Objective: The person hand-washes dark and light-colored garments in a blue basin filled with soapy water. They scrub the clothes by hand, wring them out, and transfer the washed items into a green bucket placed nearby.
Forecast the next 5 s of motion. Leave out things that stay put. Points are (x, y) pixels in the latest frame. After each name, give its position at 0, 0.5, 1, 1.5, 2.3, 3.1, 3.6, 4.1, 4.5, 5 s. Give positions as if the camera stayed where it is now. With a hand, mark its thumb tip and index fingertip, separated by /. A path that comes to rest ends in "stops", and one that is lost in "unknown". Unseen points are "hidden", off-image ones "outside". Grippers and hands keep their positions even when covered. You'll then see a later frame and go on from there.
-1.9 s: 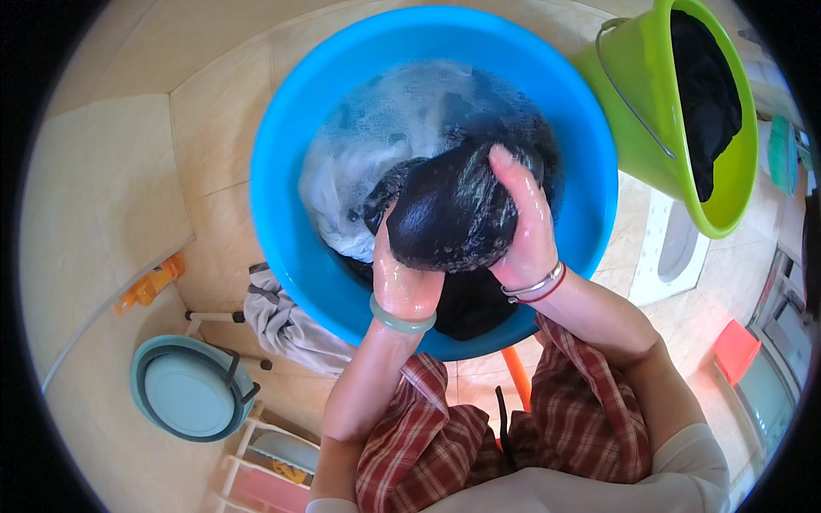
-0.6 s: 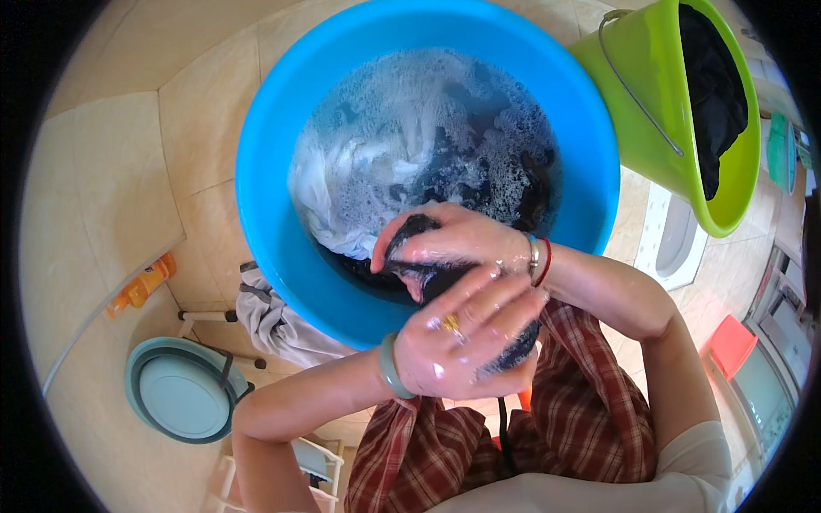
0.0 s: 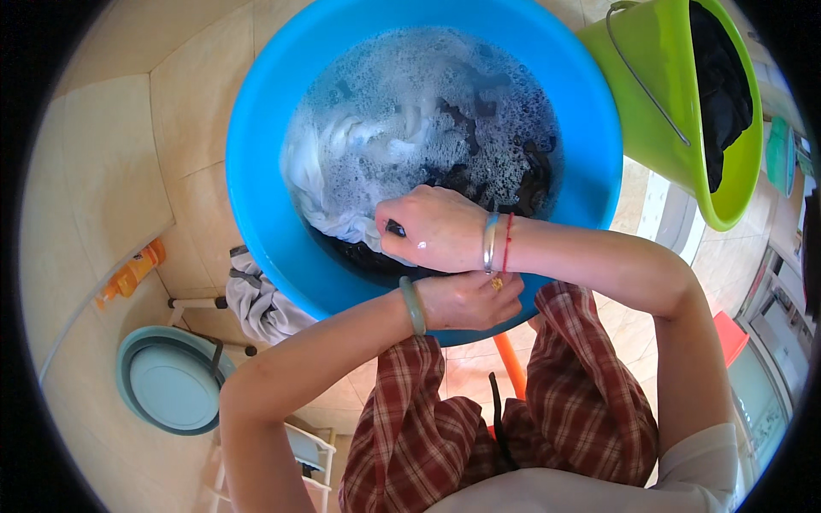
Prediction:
black garment: (430, 263) (462, 221) (414, 181) (655, 115) (703, 140) (724, 156) stops
white and pale blue garment: (336, 169) (336, 169) (336, 169) (336, 169) (336, 169) (357, 195) (361, 207) (381, 234) (314, 238) (367, 206)
dark brown garment with white trim: (520, 173) (520, 173) (520, 173) (520, 173) (520, 173) (506, 152) (511, 180) (520, 181) (529, 183) (533, 208)
navy-black garment: (385, 263) (385, 263) (385, 263) (385, 263) (385, 263) (385, 263) (463, 263) (462, 260) (453, 256) (450, 253)
left hand: (492, 299)/(494, 292) (480, 260)/(493, 237) (358, 191)/(371, 155) (672, 109)/outside (727, 201)/(718, 156) (385, 186)/(364, 138) (387, 225)/(384, 210) (357, 255)/(347, 251) (234, 306)/(239, 278) (374, 280)/(370, 276)
right hand: (387, 238)/(395, 234) (437, 163)/(422, 175) (471, 175)/(446, 129) (723, 131)/(701, 97) (727, 127)/(719, 109) (449, 197)/(437, 148) (485, 226)/(491, 210) (511, 253)/(510, 233) (506, 290)/(499, 273) (484, 300)/(483, 282)

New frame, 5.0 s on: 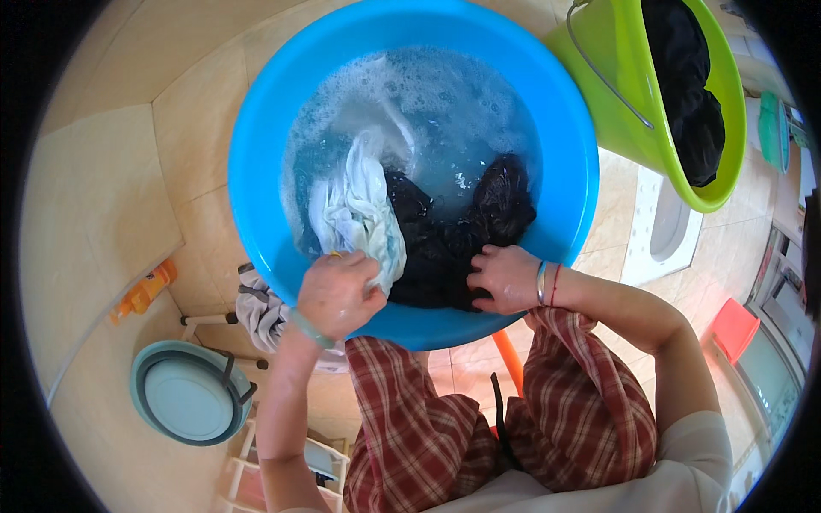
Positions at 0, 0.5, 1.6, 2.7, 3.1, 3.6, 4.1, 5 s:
white and pale blue garment: (359, 218) (365, 227) (339, 229) stops
dark brown garment with white trim: (503, 199) (503, 199) (532, 209) (422, 125) (396, 165) (374, 178) (408, 143) (383, 168)
left hand: (370, 287)/(366, 283) (380, 198)/(366, 138) (434, 225)/(432, 219) (385, 119)/(401, 111) (360, 110)/(417, 101) (364, 147)/(388, 129) (384, 145)/(350, 114) (364, 143)/(382, 116)
right hand: (478, 302)/(477, 285) (418, 160)/(394, 123) (626, 200)/(576, 125) (443, 140)/(441, 102) (378, 263)/(366, 248) (366, 164)/(375, 157) (435, 162)/(430, 115) (339, 238)/(352, 223)

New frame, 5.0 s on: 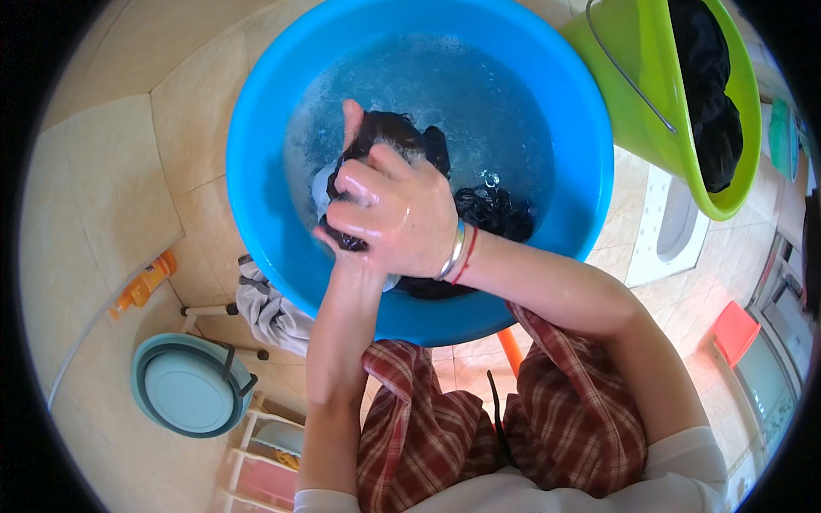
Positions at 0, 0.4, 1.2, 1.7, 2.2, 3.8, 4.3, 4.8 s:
dark brown garment with white trim: (385, 160) (414, 173) (389, 141) (375, 141) (420, 178) (389, 195) (389, 139) (400, 156)
left hand: (365, 133)/(384, 104) (374, 137)/(398, 124) (356, 114)/(388, 104) (340, 117)/(381, 114) (378, 136)/(410, 126) (357, 136)/(386, 130) (349, 137)/(346, 121) (371, 126)/(387, 103)
right hand: (338, 236)/(351, 220) (395, 128)/(405, 123) (387, 200)/(392, 195) (330, 248)/(343, 233) (405, 106)/(411, 111) (361, 161)/(370, 163) (437, 125)/(445, 96) (370, 258)/(377, 241)

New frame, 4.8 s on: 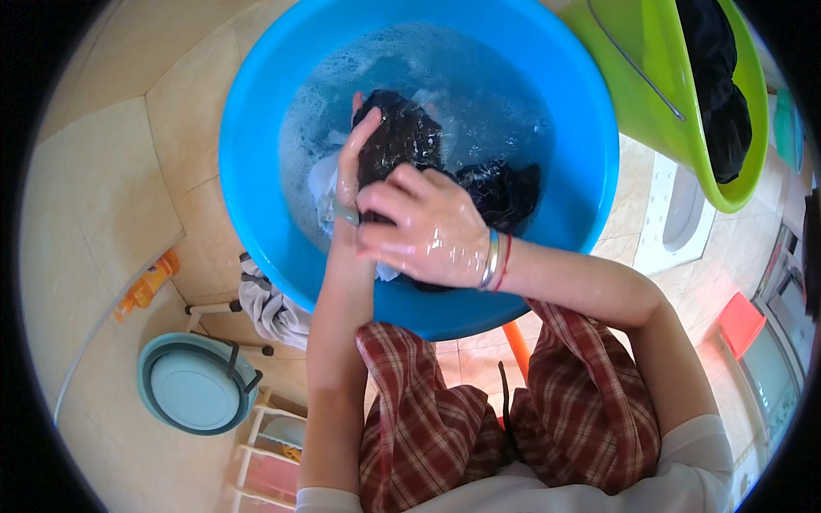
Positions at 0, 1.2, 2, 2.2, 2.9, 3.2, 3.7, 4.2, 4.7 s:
dark brown garment with white trim: (398, 147) (403, 123) (386, 157) (391, 144) (402, 149) (390, 152) (404, 143) (406, 144) (423, 136)
left hand: (366, 117)/(383, 94) (346, 122)/(366, 109) (357, 108)/(370, 91) (349, 119)/(381, 94) (354, 167)/(338, 137) (324, 173)/(311, 141) (363, 112)/(369, 114) (334, 153)/(340, 111) (348, 189)/(368, 149)
right hand: (369, 253)/(376, 235) (445, 87)/(463, 67) (346, 273)/(344, 265) (327, 246)/(343, 236) (468, 103)/(478, 85) (458, 141)/(461, 121) (451, 128)/(461, 99) (468, 117)/(479, 98) (488, 114)/(480, 78)

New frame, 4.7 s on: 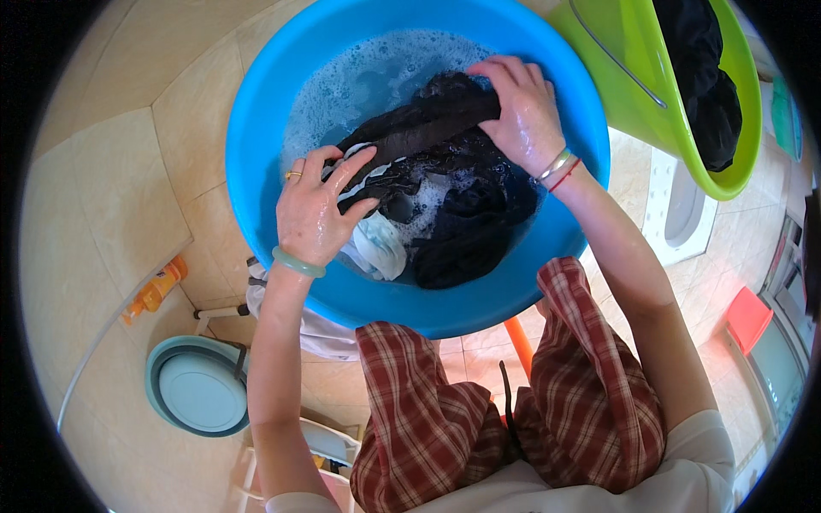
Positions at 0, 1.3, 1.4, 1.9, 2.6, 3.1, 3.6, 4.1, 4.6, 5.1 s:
dark brown garment with white trim: (421, 139) (399, 137) (393, 136) (349, 144) (278, 148) (371, 120) (374, 117) (356, 151) (404, 132) (390, 120)
left hand: (350, 191)/(368, 152) (331, 178)/(328, 152) (330, 177)/(316, 154) (347, 172)/(310, 138) (139, 204)/(154, 152) (296, 136)/(261, 122) (390, 131)/(406, 121) (319, 111)/(360, 113) (361, 122)/(390, 109) (371, 114)/(396, 100)
right hand: (484, 115)/(474, 80) (459, 127)/(458, 113) (472, 109)/(480, 95) (370, 208)/(365, 69) (431, 126)/(429, 92) (442, 122)/(455, 73) (438, 122)/(422, 85) (323, 264)/(319, 234) (413, 98)/(424, 97) (424, 116)/(424, 106)

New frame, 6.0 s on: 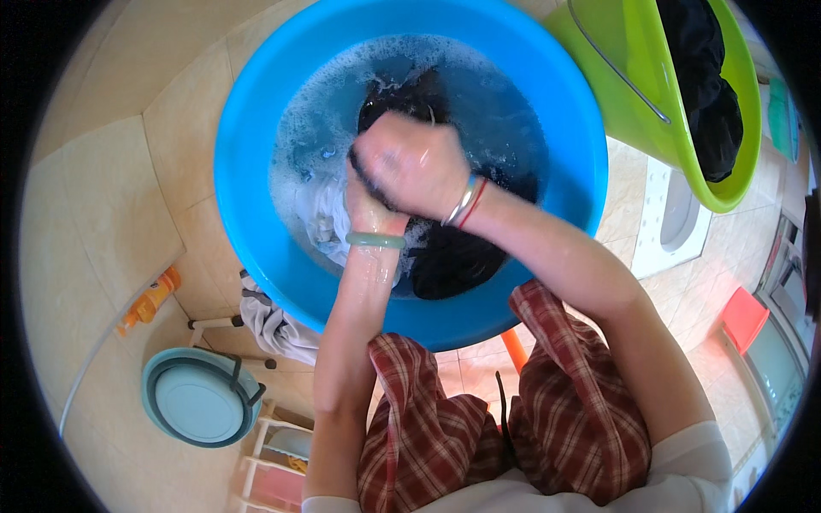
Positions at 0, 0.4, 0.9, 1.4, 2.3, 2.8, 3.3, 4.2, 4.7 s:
dark brown garment with white trim: (398, 128) (408, 122) (383, 163) (427, 131) (374, 180) (380, 165) (406, 131) (382, 153) (398, 180)
left hand: (353, 144)/(383, 132) (373, 128)/(397, 121) (355, 135)/(379, 128) (391, 139)/(413, 130) (356, 124)/(396, 126) (358, 141)/(389, 127) (342, 134)/(369, 128) (353, 143)/(383, 122) (376, 151)/(393, 134)
right hand: (376, 154)/(388, 151) (451, 123)/(458, 103) (328, 295)/(338, 280) (464, 101)/(475, 101) (335, 315)/(317, 273) (348, 178)/(369, 180) (440, 127)/(459, 103) (333, 238)/(355, 233) (387, 126)/(398, 136)

